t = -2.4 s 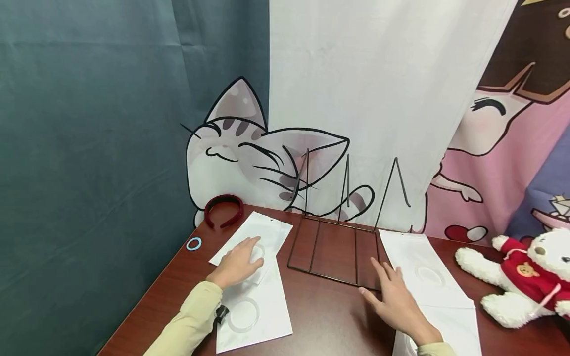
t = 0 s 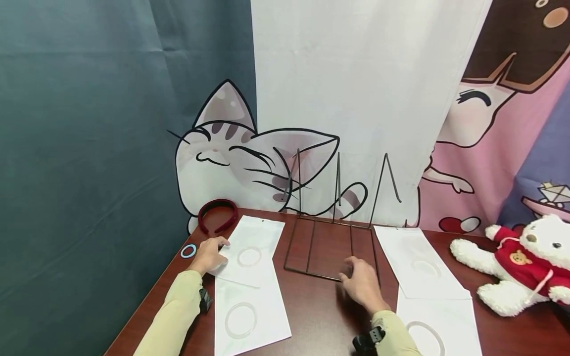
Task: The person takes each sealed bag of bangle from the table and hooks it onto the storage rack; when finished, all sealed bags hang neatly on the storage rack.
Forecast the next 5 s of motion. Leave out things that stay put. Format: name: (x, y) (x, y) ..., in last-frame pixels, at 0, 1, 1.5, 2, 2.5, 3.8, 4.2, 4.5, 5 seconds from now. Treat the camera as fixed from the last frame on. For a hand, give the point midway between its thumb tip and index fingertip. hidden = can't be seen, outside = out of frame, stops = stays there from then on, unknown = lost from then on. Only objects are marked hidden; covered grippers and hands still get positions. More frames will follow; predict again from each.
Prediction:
white sealed bag with bangle: (251, 249) (246, 240) (254, 233) (257, 241) (262, 235) (283, 201) (286, 193) (287, 192) (292, 188)
left hand: (224, 254) (221, 248) (224, 245) (222, 250) (227, 244) (258, 215) (261, 208) (263, 210) (248, 232)
right hand: (342, 270) (362, 278) stops

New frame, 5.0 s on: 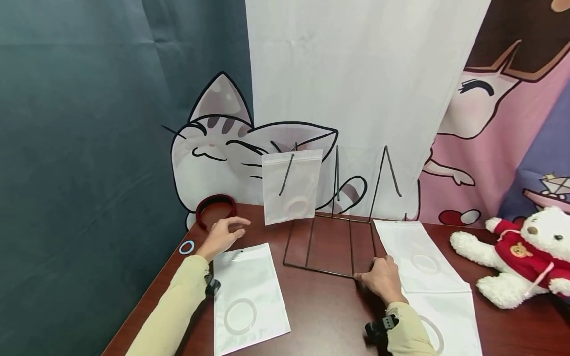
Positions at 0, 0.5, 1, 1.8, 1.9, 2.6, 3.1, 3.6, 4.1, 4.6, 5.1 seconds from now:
white sealed bag with bangle: (248, 296) (248, 296) (249, 294) (245, 287) (245, 286) (262, 264) (279, 250) (280, 232) (283, 230) (286, 222) (290, 215)
left hand: (246, 228) (223, 258) (225, 263) (221, 251) (222, 250) (239, 234) (256, 215) (257, 204) (258, 201) (263, 195) (266, 186)

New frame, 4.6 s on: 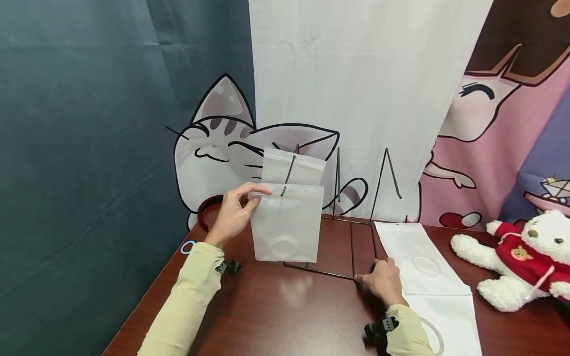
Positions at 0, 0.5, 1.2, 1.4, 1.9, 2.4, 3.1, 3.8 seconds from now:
white sealed bag with bangle: (287, 222) (290, 216) (292, 203) (292, 200) stops
left hand: (264, 195) (268, 187) (272, 174) (273, 172) (273, 171) (273, 172) (255, 195) (277, 257)

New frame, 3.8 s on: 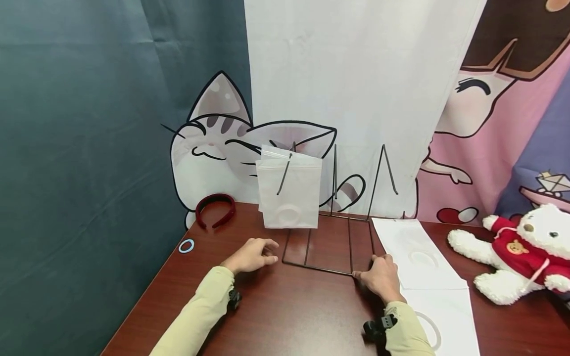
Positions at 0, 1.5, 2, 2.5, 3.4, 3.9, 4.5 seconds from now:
white sealed bag with bangle: (414, 253) hidden hidden (407, 263) (400, 260) (387, 261) (362, 259)
left hand: (276, 255) (289, 265) stops

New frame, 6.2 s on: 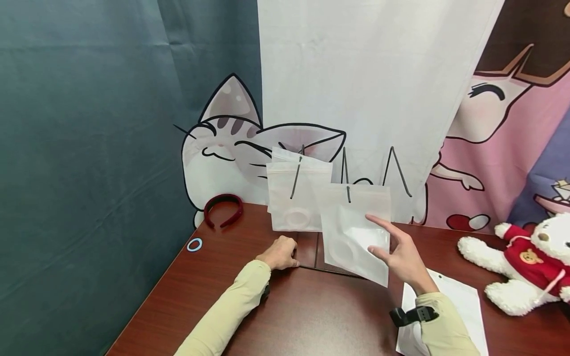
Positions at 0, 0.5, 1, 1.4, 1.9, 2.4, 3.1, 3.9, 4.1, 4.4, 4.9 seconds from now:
white sealed bag with bangle: (355, 230) (349, 214) (348, 205) (348, 201) stops
white sealed bag with bangle: (445, 314) (445, 314) (445, 314) (445, 314) (445, 314) (445, 314) (437, 316) (434, 315) (434, 313) (432, 307) (424, 288)
right hand: (368, 234) (361, 216) (361, 214) (365, 221) (384, 236) (433, 272) (448, 289) (444, 292) (442, 290) (441, 274) (436, 253)

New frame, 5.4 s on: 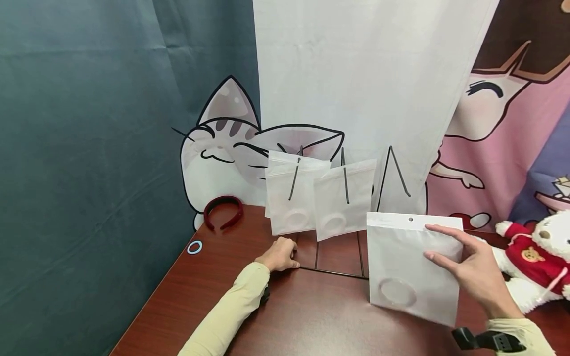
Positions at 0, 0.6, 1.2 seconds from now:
white sealed bag with bangle: (413, 265) (410, 237) hidden
right hand: (428, 240) (425, 217) unknown

